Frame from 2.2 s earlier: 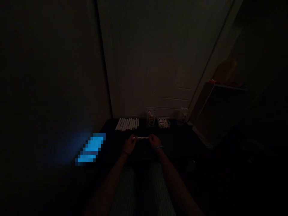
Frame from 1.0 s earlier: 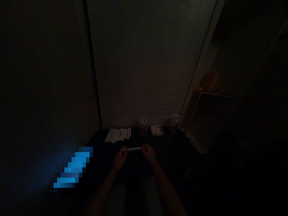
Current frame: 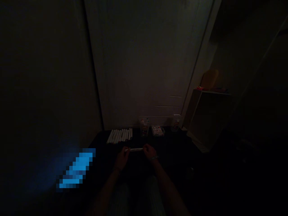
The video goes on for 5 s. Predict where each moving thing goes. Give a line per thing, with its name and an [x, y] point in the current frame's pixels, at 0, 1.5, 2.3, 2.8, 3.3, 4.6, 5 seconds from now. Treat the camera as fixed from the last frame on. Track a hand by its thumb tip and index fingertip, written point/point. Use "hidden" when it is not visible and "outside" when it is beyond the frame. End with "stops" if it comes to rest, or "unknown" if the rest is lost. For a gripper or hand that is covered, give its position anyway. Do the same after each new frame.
right hand: [145, 147]/[143, 148] [145, 146]/[144, 144] [144, 146]/[147, 141] [145, 146]/[146, 141] [145, 146]/[146, 142] stops

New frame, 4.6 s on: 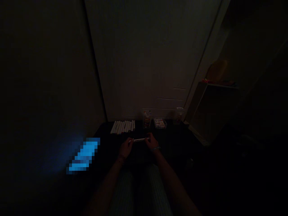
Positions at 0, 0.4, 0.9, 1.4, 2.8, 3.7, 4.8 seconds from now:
white marker with red cap: [140, 140] [140, 140] [140, 139] [140, 140] [145, 115] stops
right hand: [147, 138]/[147, 135] [147, 139]/[147, 135] [147, 139]/[147, 135] [148, 138]/[147, 136] [144, 112]/[146, 112] [133, 133]/[134, 126] [135, 132]/[135, 129]

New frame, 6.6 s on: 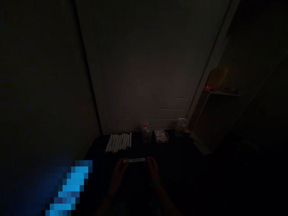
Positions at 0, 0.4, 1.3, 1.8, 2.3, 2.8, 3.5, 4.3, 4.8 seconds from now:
white marker with dark cap: [135, 160] [137, 161] [138, 161] [141, 162] [147, 153] [133, 162] [137, 161] [139, 159] [138, 158]
left hand: [128, 163]/[128, 160] [129, 163]/[130, 160] [130, 163]/[131, 161] [136, 168]/[138, 166] [137, 171]/[137, 168] [125, 163]/[126, 161] [130, 164]/[131, 161] [130, 164]/[130, 163] [129, 161]/[129, 159]
right hand: [149, 160]/[147, 159] [149, 160]/[147, 159] [149, 157]/[144, 155] [154, 153]/[146, 154] [144, 159]/[140, 157] [135, 165]/[132, 163] [146, 155]/[142, 161] [149, 154]/[146, 158] [151, 154]/[146, 157]

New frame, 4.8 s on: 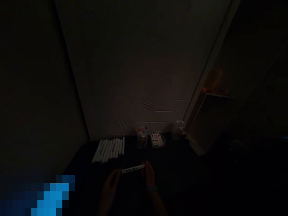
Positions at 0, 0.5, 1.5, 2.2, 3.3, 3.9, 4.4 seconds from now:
left hand: [121, 173]/[122, 169] [122, 173]/[122, 172] [120, 174]/[121, 174] [120, 174]/[122, 173] [122, 176]/[124, 176] [122, 175]/[124, 180] [122, 175]/[123, 181]

